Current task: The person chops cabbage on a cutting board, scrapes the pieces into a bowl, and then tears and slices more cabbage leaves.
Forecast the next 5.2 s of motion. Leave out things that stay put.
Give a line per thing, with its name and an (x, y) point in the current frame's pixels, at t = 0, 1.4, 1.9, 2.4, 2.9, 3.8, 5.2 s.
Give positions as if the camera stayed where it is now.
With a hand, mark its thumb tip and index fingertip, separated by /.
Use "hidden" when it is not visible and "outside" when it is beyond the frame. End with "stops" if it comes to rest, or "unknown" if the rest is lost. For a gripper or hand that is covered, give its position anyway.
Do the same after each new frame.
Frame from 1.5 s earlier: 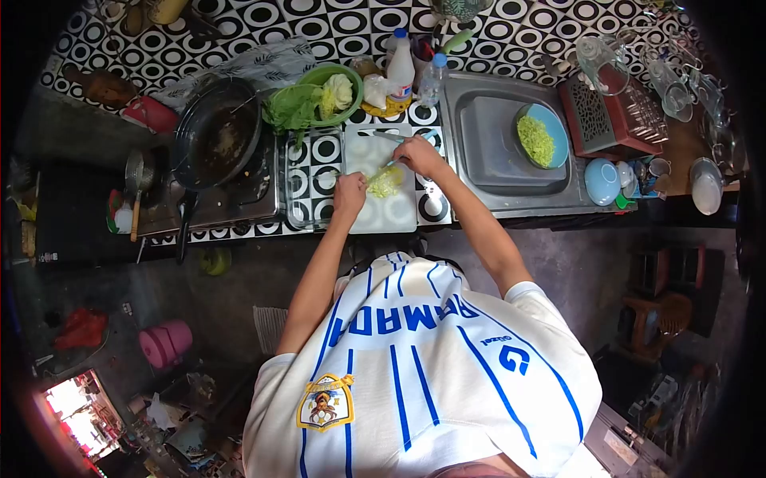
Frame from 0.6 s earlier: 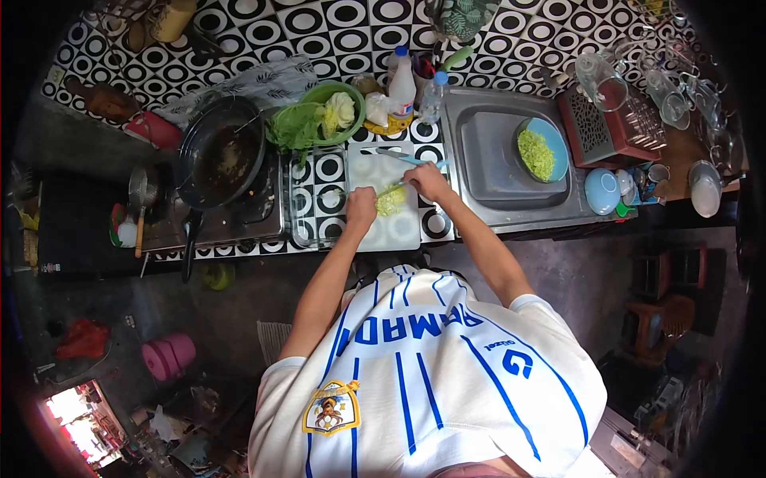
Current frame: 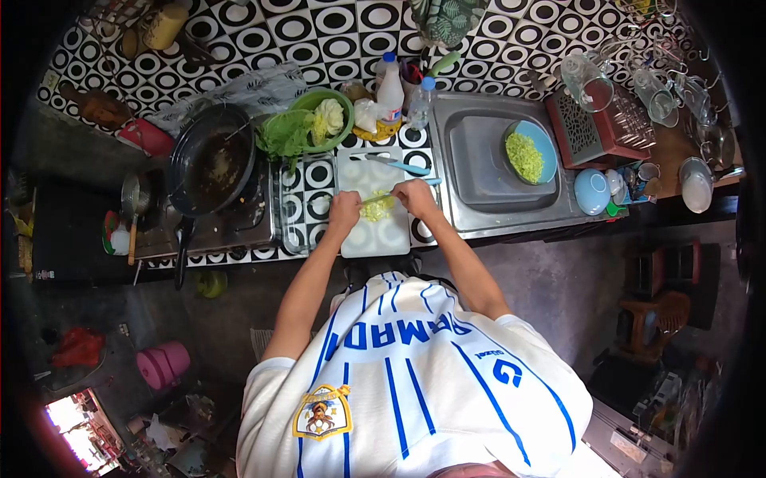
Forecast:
cleaver with light blue handle: (388, 196) (389, 203) (384, 203) (370, 195) (373, 192) (385, 190) (390, 213)
left hand: (362, 206)/(358, 204) (353, 201)/(355, 199) (360, 220)/(357, 219) (360, 223)/(360, 220) (363, 220)/(363, 218) stops
right hand: (399, 196)/(396, 193) (396, 199)/(395, 197) (394, 200)/(390, 198) (379, 188)/(377, 187) (382, 185)/(379, 185) (396, 189)/(389, 185) (403, 212)/(399, 209)

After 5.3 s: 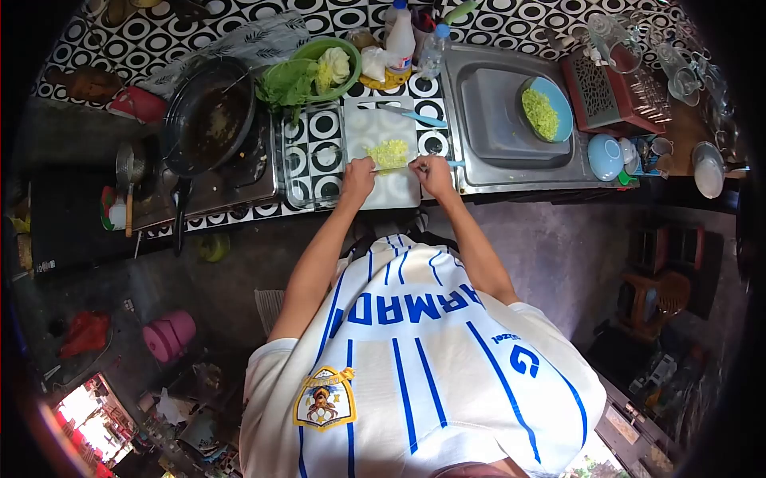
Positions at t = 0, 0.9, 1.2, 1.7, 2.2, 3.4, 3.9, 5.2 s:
cleaver with light blue handle: (403, 167) (397, 175) (395, 177) (397, 171) (403, 159) (393, 142) (383, 142) (381, 140)
left hand: (376, 172)/(371, 167) (369, 170)/(372, 166) (367, 166)/(371, 166) (365, 169)/(370, 168) (374, 163)/(375, 161) (371, 164)/(368, 164) (366, 165)/(366, 163) (357, 141)/(359, 141)
right hand: (416, 168)/(412, 166) (409, 181)/(404, 177) (408, 185)/(403, 180) (411, 173)/(405, 169) (414, 160)/(412, 157) (399, 135)/(393, 131) (392, 138)/(386, 137) (396, 136)/(387, 137)

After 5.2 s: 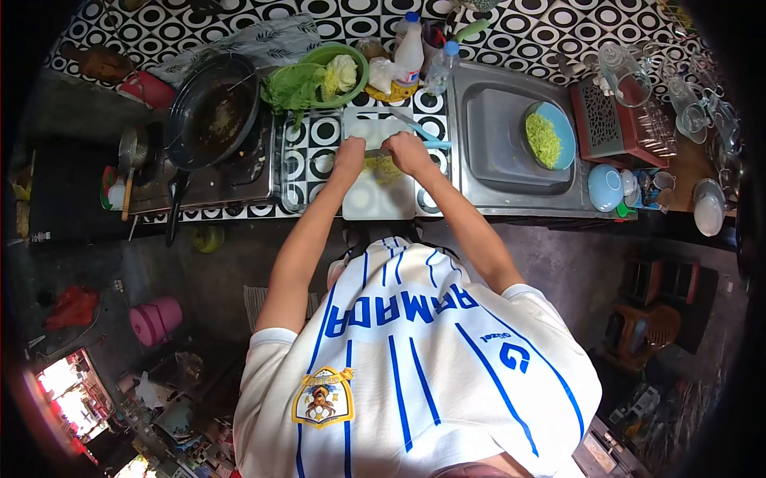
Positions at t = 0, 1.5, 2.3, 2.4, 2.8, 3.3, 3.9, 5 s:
cleaver with light blue handle: (379, 153) (383, 163) (384, 177) (384, 172) (387, 182) (383, 177) (384, 174) (394, 159)
left hand: (356, 151)/(359, 151) (357, 156)/(361, 156) (356, 161)/(362, 160) (355, 159)/(362, 158) (361, 172)/(366, 172) (360, 165)/(363, 164) (360, 168)/(363, 166) (365, 156)/(367, 156)
right hand: (394, 151)/(386, 150) (394, 167)/(387, 162) (393, 181)/(389, 176) (394, 176)/(388, 171) (398, 188)/(393, 183) (392, 186)/(387, 180) (395, 179)/(391, 175) (402, 163)/(399, 159)

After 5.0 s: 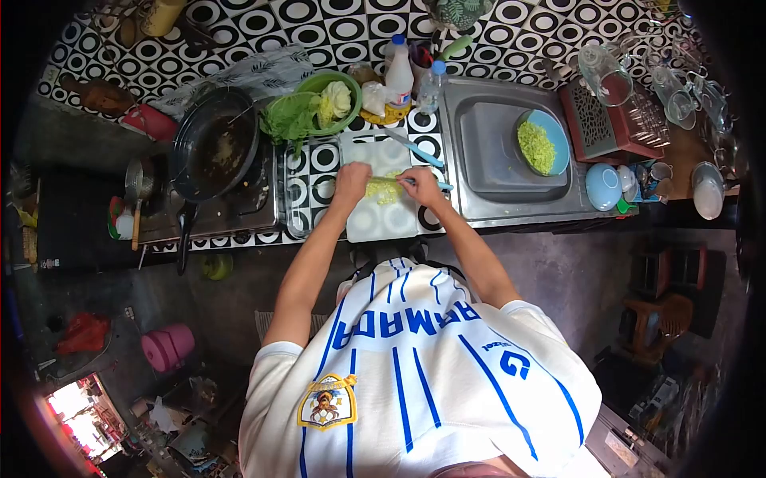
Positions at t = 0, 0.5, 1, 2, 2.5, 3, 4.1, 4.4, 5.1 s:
cleaver with light blue handle: (393, 180) (391, 185) (391, 173) (387, 165) (388, 170) (391, 177) (390, 188) (389, 189) (387, 200)
left hand: (365, 180)/(366, 179) (361, 184)/(366, 182) (361, 178)/(365, 177) (363, 170)/(366, 168) (361, 177)/(363, 174) (360, 175)/(363, 172) (363, 189)/(366, 189) (360, 191)/(364, 190) (363, 203)/(365, 200)
right hand: (401, 184)/(398, 180) (399, 187)/(396, 183) (399, 176)/(398, 174) (397, 164)/(392, 162) (397, 168)/(393, 167) (397, 181)/(395, 177) (398, 190)/(397, 187) (398, 188)/(393, 186) (397, 202)/(392, 198)

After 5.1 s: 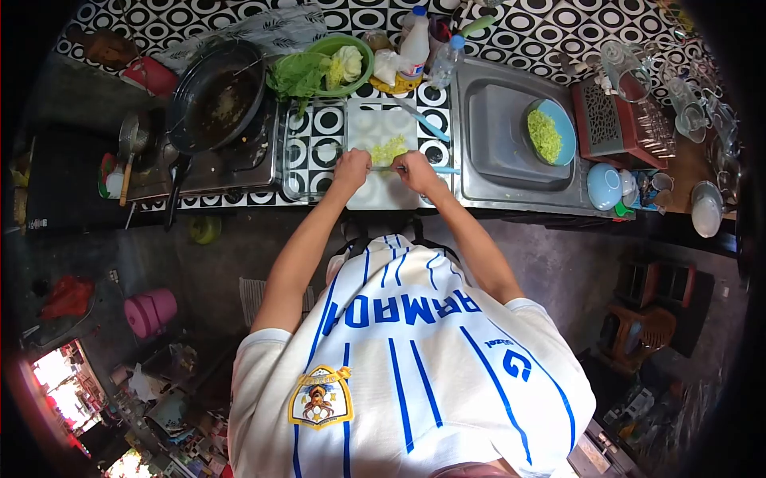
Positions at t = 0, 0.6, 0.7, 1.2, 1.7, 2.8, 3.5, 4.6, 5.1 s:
cleaver with light blue handle: (389, 168) (389, 170) (393, 173) (389, 158) (391, 151) (392, 132) (395, 144) (375, 145) (362, 155)
small knife with light blue handle: (421, 119) (421, 119) (421, 119) (421, 119) (421, 119) (421, 119) (421, 119) (377, 164) (410, 144)
left hand: (364, 169)/(367, 167) (361, 173)/(368, 171) (362, 173)/(368, 171) (365, 155)/(368, 155) (367, 153)/(369, 152) (370, 131)/(371, 121) (391, 176)/(378, 165) (364, 173)/(357, 164) (352, 183)/(346, 176)
right hand: (400, 171)/(395, 167) (401, 174)/(394, 171) (404, 175)/(399, 171) (401, 157)/(396, 155) (402, 151)/(397, 148) (403, 135)/(401, 131) (398, 152)/(406, 148) (398, 183)/(390, 165) (420, 162)/(418, 148)

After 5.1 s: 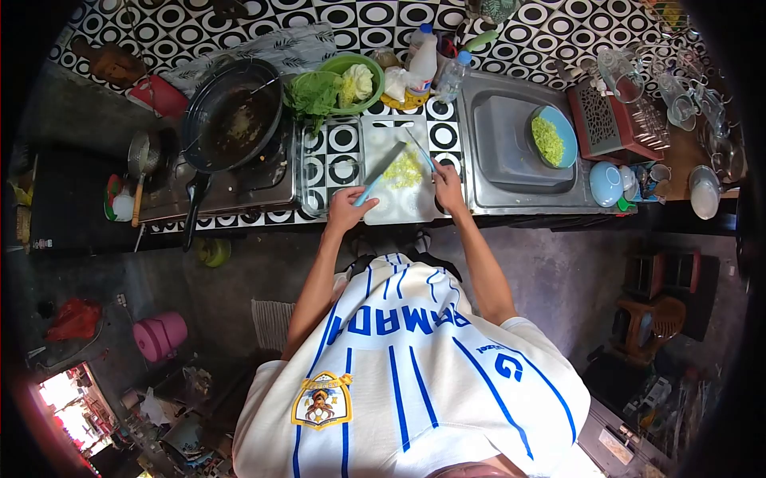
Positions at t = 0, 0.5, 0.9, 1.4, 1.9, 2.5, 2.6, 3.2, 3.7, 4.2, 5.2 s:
cleaver with light blue handle: (381, 170) (382, 161) (379, 165) (378, 162) (373, 159) (385, 170) (385, 167) (377, 151) (375, 157) (392, 153) (386, 158)
small knife with light blue handle: (426, 158) (396, 186) (420, 163) (417, 172) (418, 167) (424, 161) (428, 165) (434, 167) (420, 158) (429, 159) (438, 153)
left hand: (373, 198)/(366, 191) (368, 184)/(373, 184) (366, 187)/(367, 181) (366, 183)/(366, 179) (365, 180)/(364, 175) (378, 185)/(376, 172) (379, 181)/(377, 170) (364, 173)/(373, 174) (366, 175)/(380, 178) (380, 175)/(382, 171) (376, 185)/(367, 166)
right hand: (435, 175)/(432, 161) (412, 201)/(406, 190) (426, 175)/(424, 164) (427, 183)/(425, 176) (424, 177)/(419, 167) (432, 177)/(427, 167) (435, 179)/(430, 169) (438, 173)/(436, 165) (424, 168)/(422, 160) (435, 169)/(434, 161) (440, 168)/(439, 156)

